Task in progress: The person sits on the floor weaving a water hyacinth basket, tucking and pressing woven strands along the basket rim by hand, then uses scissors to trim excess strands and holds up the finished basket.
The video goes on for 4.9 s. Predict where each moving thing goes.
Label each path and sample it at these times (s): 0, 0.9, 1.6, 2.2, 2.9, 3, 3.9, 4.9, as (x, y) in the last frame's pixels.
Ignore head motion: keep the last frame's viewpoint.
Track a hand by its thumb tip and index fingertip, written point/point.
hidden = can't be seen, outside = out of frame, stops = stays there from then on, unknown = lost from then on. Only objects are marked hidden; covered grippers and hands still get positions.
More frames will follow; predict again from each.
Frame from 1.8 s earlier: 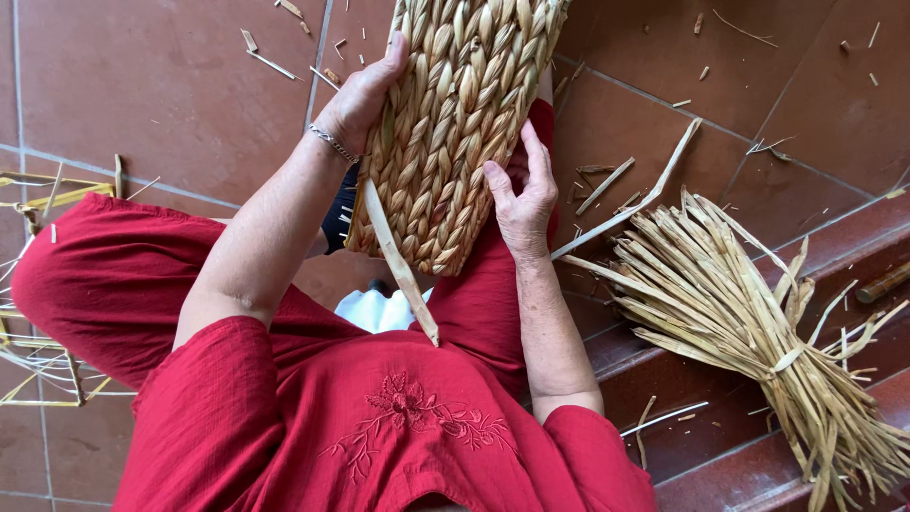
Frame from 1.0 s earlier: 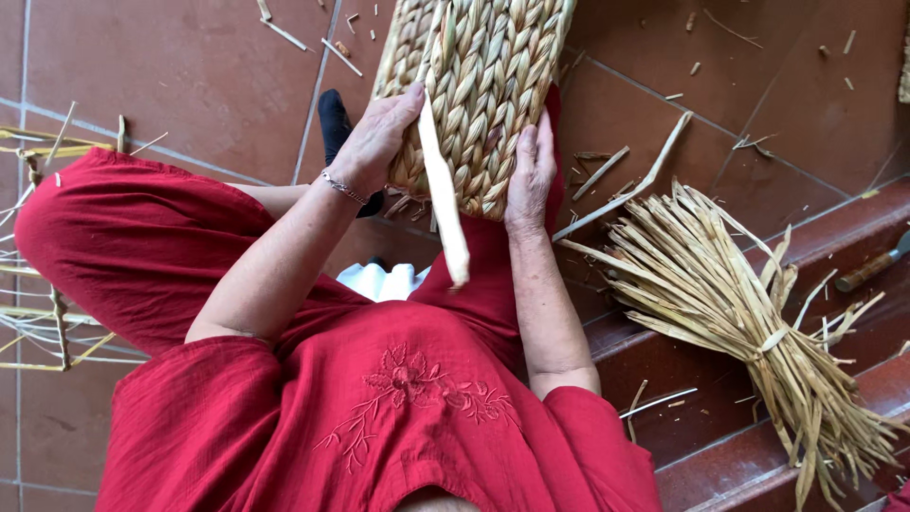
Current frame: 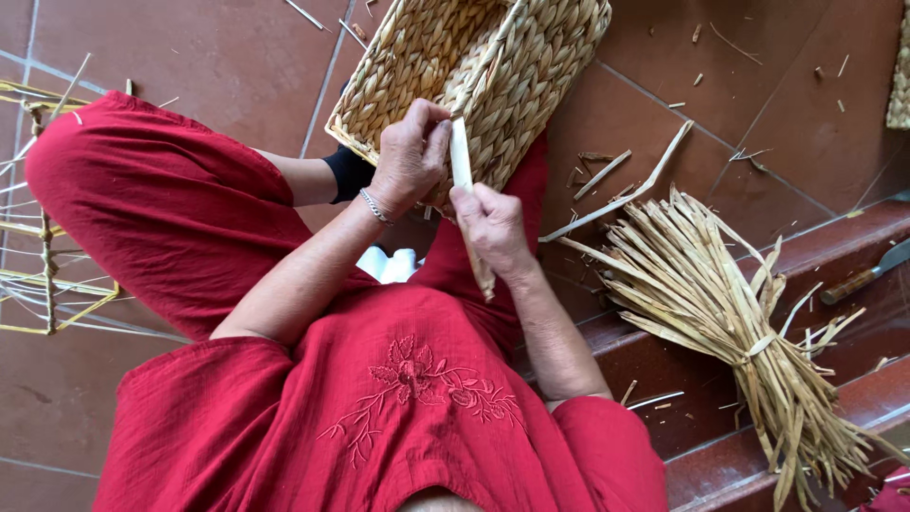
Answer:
woven water hyacinth basket: (469, 78) (475, 67) (476, 65) (469, 59) (467, 38) (469, 40) (466, 28) (466, 6)
flat pale weaving strand: (466, 192) (369, 53) (391, 65) (390, 55) (392, 32) (408, 40) (461, 132) (454, 134)
left hand: (449, 122)/(443, 114) (375, 53)/(358, 34) (368, 57)/(389, 70) (426, 106)/(428, 85) (430, 86)/(436, 77) (422, 75)/(428, 76) (436, 75)/(436, 68) (430, 104)/(426, 69)
right hand: (458, 192)/(462, 216) (454, 86)/(455, 70) (449, 119)/(461, 49) (447, 110)/(467, 98) (448, 99)/(454, 98) (460, 99)/(465, 102) (468, 159)/(468, 168) (461, 159)/(467, 195)

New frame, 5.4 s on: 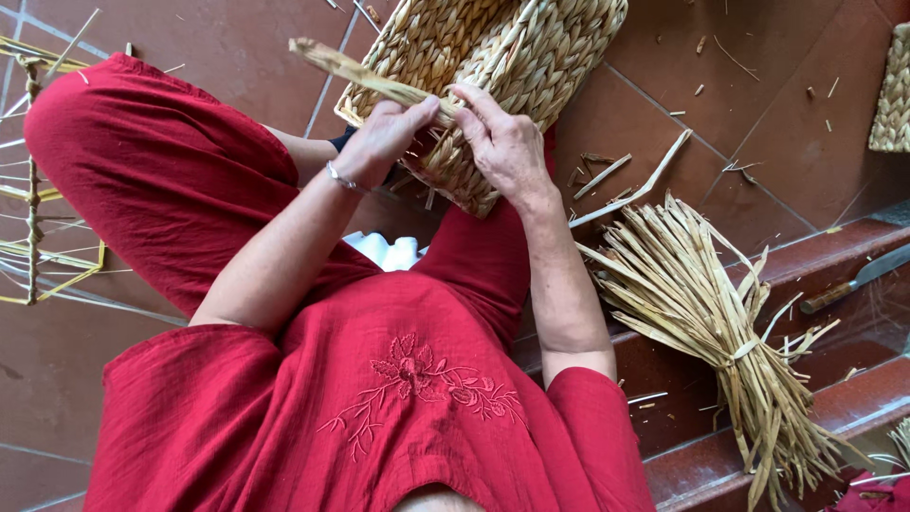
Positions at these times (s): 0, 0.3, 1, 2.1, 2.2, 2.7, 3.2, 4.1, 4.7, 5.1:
woven water hyacinth basket: (486, 78) (488, 79) (493, 71) (493, 61) (492, 61) (495, 50) (497, 53) (494, 55) (494, 66) (496, 55)
flat pale weaving strand: (373, 80) (387, 83) (413, 95) (432, 88) (432, 90) (442, 94) (470, 167) (460, 168) (464, 177) (462, 165)
left hand: (431, 101)/(443, 117) (393, 74)/(351, 35) (404, 107)/(397, 97) (436, 117)/(444, 99) (436, 118)/(445, 101) (439, 122)/(454, 100) (439, 144)/(455, 89) (451, 140)/(452, 105) (456, 153)/(452, 137) (446, 136)/(447, 114)
right hand: (457, 110)/(458, 85) (452, 111)/(457, 105) (458, 137)/(467, 77) (459, 127)/(464, 119) (459, 132)/(463, 122) (469, 134)/(476, 139) (489, 213)/(494, 217) (461, 189)/(462, 222) (462, 204)/(459, 234) (462, 197)/(464, 228)

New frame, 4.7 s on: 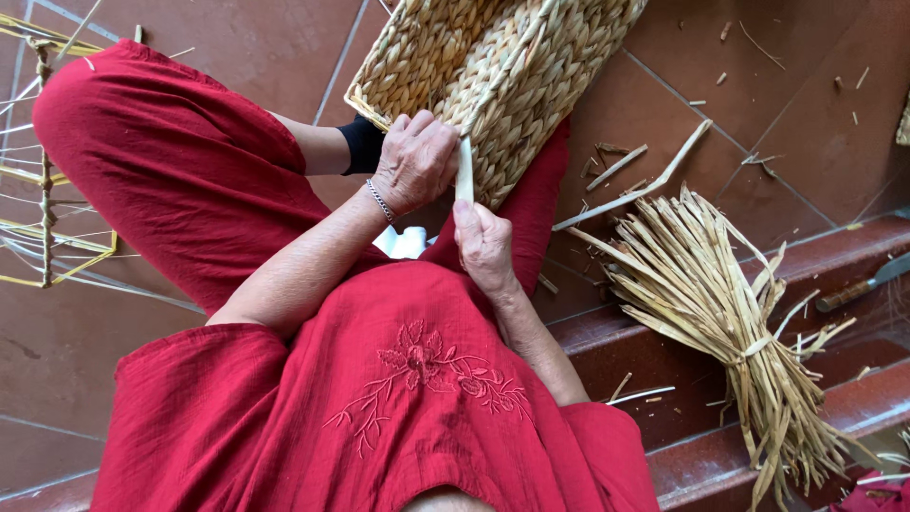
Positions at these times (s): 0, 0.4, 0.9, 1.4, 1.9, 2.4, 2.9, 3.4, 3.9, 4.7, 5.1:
woven water hyacinth basket: (495, 68) (497, 59) (497, 59) (500, 54) (503, 51) (503, 43) (507, 38) (508, 35) (511, 31) (509, 26) (506, 38)
flat pale weaving strand: (465, 178) (461, 168) (403, 112) (405, 103) (426, 101) (447, 112) (451, 105) (453, 107) (474, 153) (471, 146) (470, 157)
left hand: (457, 154)/(453, 139) (447, 138)/(447, 117) (430, 119)/(423, 95) (389, 99)/(367, 35) (404, 90)/(403, 77) (440, 127)/(447, 101) (441, 120)/(453, 96) (446, 121)/(461, 92) (442, 126)/(458, 85) (459, 138)/(458, 98) (461, 139)/(459, 126)
right hand: (462, 205)/(459, 234) (460, 199)/(463, 229) (462, 124)/(461, 101) (456, 123)/(464, 91) (459, 143)/(476, 85) (464, 136)/(490, 114) (465, 133)/(470, 125) (463, 128)/(470, 129) (489, 186)/(494, 184) (469, 146)/(472, 174) (467, 182)/(474, 212)

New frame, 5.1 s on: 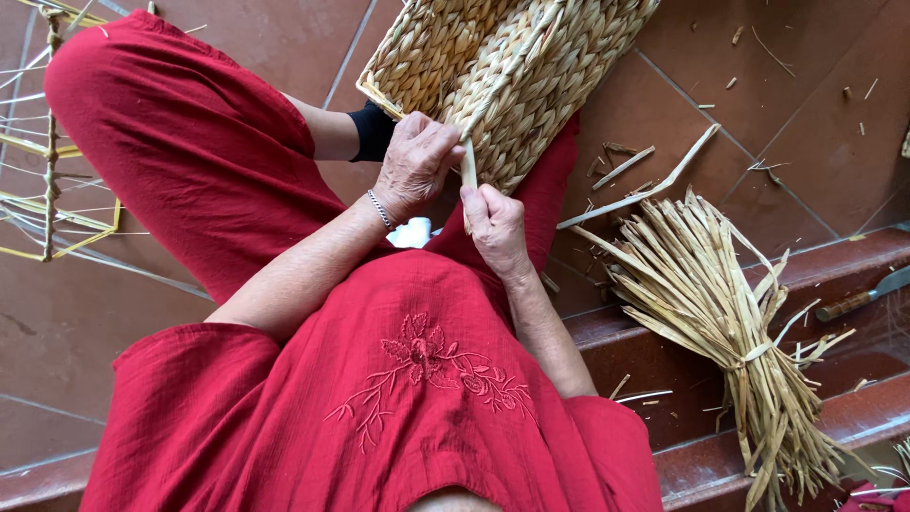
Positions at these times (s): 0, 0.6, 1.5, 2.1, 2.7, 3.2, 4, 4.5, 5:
woven water hyacinth basket: (506, 60) (513, 48) (488, 33) (489, 34) (484, 36) (490, 33) (494, 27) (498, 21) (505, 20)
flat pale weaving strand: (469, 168) (462, 159) (557, 96) (598, 63) (589, 68) (602, 59) (617, 56) (627, 53) (620, 114)
left hand: (461, 150)/(460, 138) (444, 175)/(443, 121) (521, 101)/(521, 94) (570, 56)/(570, 52) (565, 70)/(555, 61) (586, 61)/(589, 51) (593, 73)/(603, 56) (599, 88)/(614, 42) (592, 94)/(607, 71)
right hand: (465, 191)/(471, 220) (447, 188)/(464, 207) (579, 142)/(611, 109) (608, 91)/(636, 61) (596, 93)/(618, 73) (600, 93)/(633, 89) (609, 91)/(627, 87) (626, 88)/(637, 91) (619, 156)/(626, 162)

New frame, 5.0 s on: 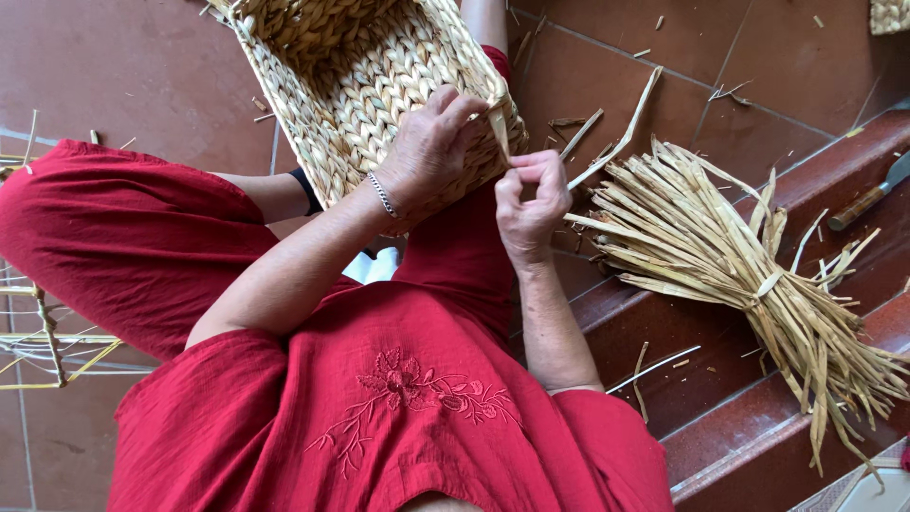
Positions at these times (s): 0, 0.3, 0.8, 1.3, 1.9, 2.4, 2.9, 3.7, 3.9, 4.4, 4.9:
flat pale weaving strand: (500, 135) (499, 123) (490, 124) (498, 120) (485, 100) (482, 111) (486, 117) (481, 99) stops
left hand: (474, 125)/(477, 105) (476, 110)/(462, 110) (480, 124)/(463, 124) (481, 137)/(490, 103) (466, 95)/(472, 81) (455, 112)/(460, 110) (460, 126)/(470, 88) (455, 108)/(465, 90) (465, 91)/(470, 87) (478, 91)/(477, 82) (471, 99)/(476, 82)
right hand: (514, 169)/(520, 173) (524, 131)/(508, 140) (482, 140)/(487, 165) (500, 147)/(508, 176) (488, 120)/(513, 91) (473, 117)/(510, 91) (480, 122)/(512, 94) (488, 118)/(512, 97) (490, 114)/(512, 96) (489, 117)/(518, 108) (489, 119)/(507, 118)

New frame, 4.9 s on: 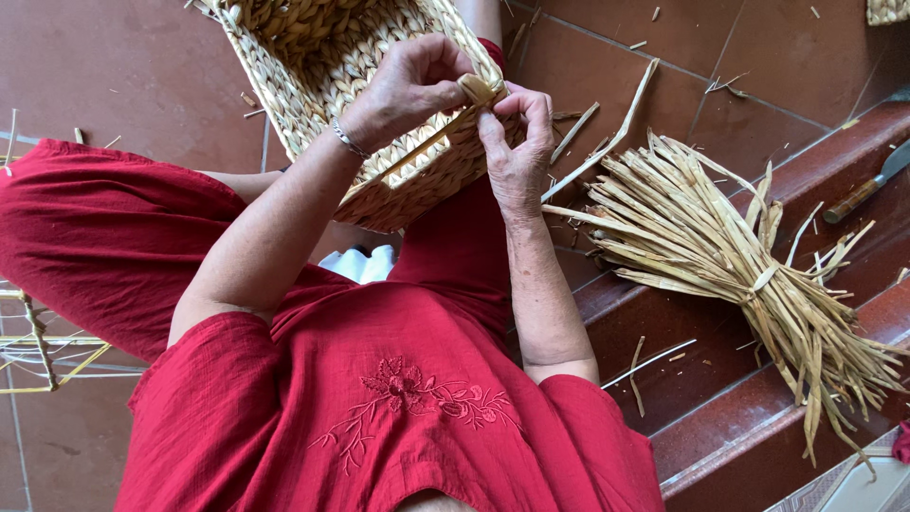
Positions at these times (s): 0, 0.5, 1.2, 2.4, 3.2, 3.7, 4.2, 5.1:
woven water hyacinth basket: (367, 92) (366, 96) (363, 97) (361, 112) (393, 145) (401, 159) stops
flat pale weaving strand: (476, 90) (476, 92) (477, 96) (419, 126) (432, 114) hidden hidden hidden
long bent hyacinth strand: (617, 138) (617, 138) (617, 138) (617, 138) (617, 138) (534, 171) (460, 201) (508, 156)
left hand: (464, 92)/(469, 74) (463, 105)/(463, 100) (463, 106)/(467, 101) (408, 115)/(399, 118) (414, 108)/(417, 102) (437, 225)/(447, 195) (416, 186)/(424, 176) (470, 265)/(483, 254)
right hand: (483, 112)/(501, 111) (484, 116)/(495, 113) (473, 122)/(489, 116) (419, 141)/(423, 150) (480, 230)/(484, 226) (546, 221)/(543, 227) (508, 243)/(511, 240) (523, 234)/(522, 233)

